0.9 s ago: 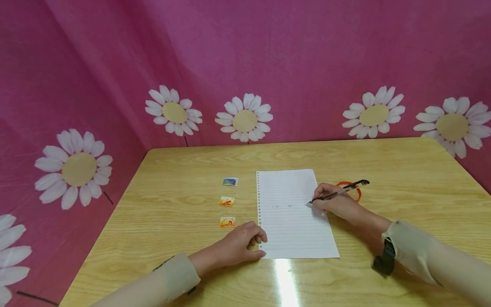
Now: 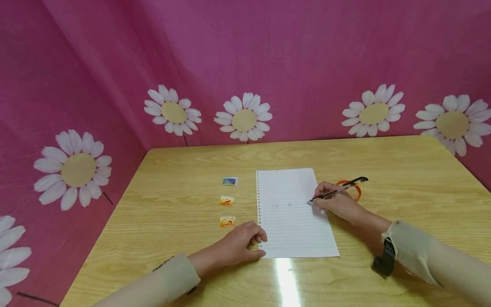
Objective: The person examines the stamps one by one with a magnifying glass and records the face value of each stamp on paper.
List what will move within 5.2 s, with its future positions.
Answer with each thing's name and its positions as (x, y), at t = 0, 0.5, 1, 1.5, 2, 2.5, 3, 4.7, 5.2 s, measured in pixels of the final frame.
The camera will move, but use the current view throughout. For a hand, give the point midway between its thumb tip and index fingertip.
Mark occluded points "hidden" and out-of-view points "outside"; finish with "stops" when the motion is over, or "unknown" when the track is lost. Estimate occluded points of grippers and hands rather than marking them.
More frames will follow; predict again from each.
black and clear pen: (338, 189) (337, 190) (338, 190) (339, 188) (341, 190) (341, 192) (341, 192) (348, 193) (359, 193)
right hand: (314, 198) (314, 198) (313, 199) (314, 198) (315, 198) (316, 199) (316, 200) (320, 196) (329, 195)

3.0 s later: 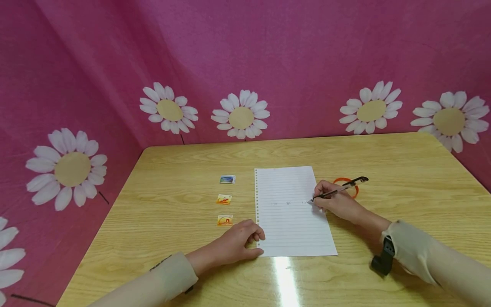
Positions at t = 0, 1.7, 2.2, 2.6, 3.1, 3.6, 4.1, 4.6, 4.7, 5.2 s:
black and clear pen: (338, 189) (346, 191) (357, 190) (372, 189) (389, 189) (403, 186) (412, 182) (411, 189) (413, 190) (396, 196)
right hand: (314, 197) (318, 194) (326, 193) (338, 189) (353, 187) (367, 177) (375, 175) (384, 172) stops

